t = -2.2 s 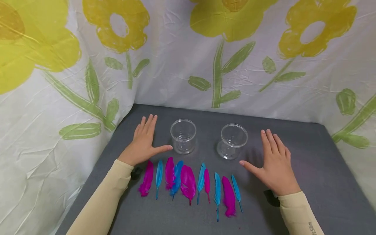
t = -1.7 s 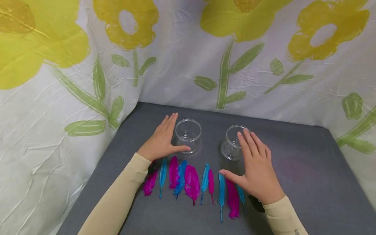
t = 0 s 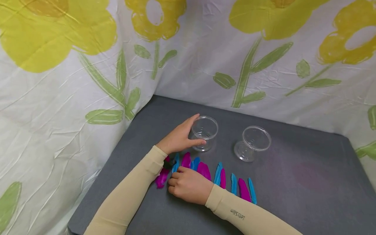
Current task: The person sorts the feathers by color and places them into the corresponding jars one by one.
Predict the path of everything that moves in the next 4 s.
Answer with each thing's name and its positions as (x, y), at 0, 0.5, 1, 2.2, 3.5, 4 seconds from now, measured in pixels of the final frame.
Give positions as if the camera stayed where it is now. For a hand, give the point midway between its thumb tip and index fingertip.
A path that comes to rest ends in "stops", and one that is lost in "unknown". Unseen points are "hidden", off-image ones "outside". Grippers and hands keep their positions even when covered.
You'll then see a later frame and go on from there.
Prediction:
slim light blue feather: (176, 166) (175, 168) (175, 168) (191, 160) (206, 132) (206, 132)
right hand: (169, 188) (171, 190) (169, 191) (188, 172) (210, 129) (207, 129)

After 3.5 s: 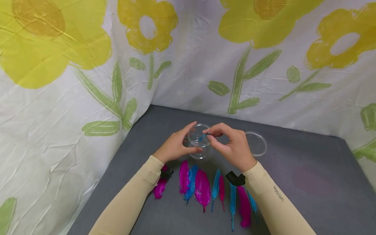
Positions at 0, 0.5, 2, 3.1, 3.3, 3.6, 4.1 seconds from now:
slim light blue feather: (201, 138) (202, 139) (200, 146) stops
fluffy deep blue feather: (192, 182) (192, 182) (192, 182) (192, 182) (192, 182) (202, 172) (202, 174)
right hand: (205, 135) (202, 135) (189, 169) (183, 202) stops

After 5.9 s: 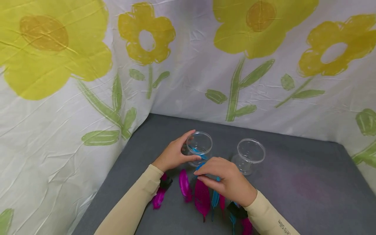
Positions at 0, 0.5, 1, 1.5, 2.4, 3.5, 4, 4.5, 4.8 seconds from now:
fluffy deep blue feather: (200, 167) (202, 149) (199, 140) (194, 141) (194, 144) hidden hidden hidden hidden
right hand: (193, 177) (201, 149) (198, 139) (194, 139) (194, 141) (202, 159) (209, 197) (208, 212) (207, 215)

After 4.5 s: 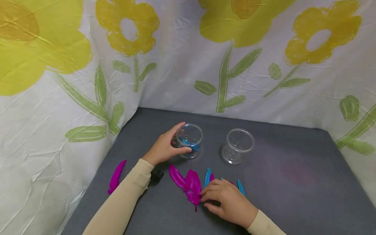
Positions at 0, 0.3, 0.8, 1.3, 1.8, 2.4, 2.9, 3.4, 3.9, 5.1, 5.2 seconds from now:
slim light blue feather: (207, 179) (207, 179) (207, 179) (207, 179) (207, 179) (207, 179) (207, 179) (207, 177) hidden (190, 143) (190, 142)
right hand: (199, 203) (198, 206) (197, 210) (198, 207) (198, 206) (198, 206) (199, 206) (196, 200) (198, 179) (191, 140) (189, 139)

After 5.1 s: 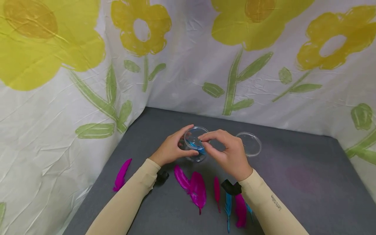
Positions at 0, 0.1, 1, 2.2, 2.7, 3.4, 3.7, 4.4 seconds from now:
long light blue feather: (229, 204) (229, 204) (229, 204) (229, 204) (229, 204) (229, 204) (229, 204) (235, 196)
right hand: (199, 142) (198, 140) (192, 138) (200, 157) (213, 198) (223, 224) (222, 225) (227, 223)

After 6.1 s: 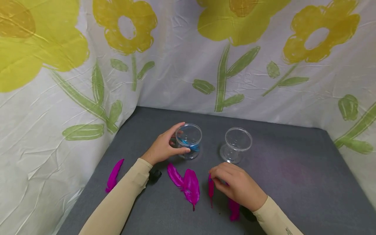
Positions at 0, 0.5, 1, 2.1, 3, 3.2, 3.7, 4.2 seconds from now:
long light blue feather: (224, 183) (205, 160) (198, 141) (188, 139) (188, 141) (188, 142) stops
right hand: (210, 178) (201, 161) (198, 142) (185, 130) (184, 132) (184, 133) (194, 141) (218, 163)

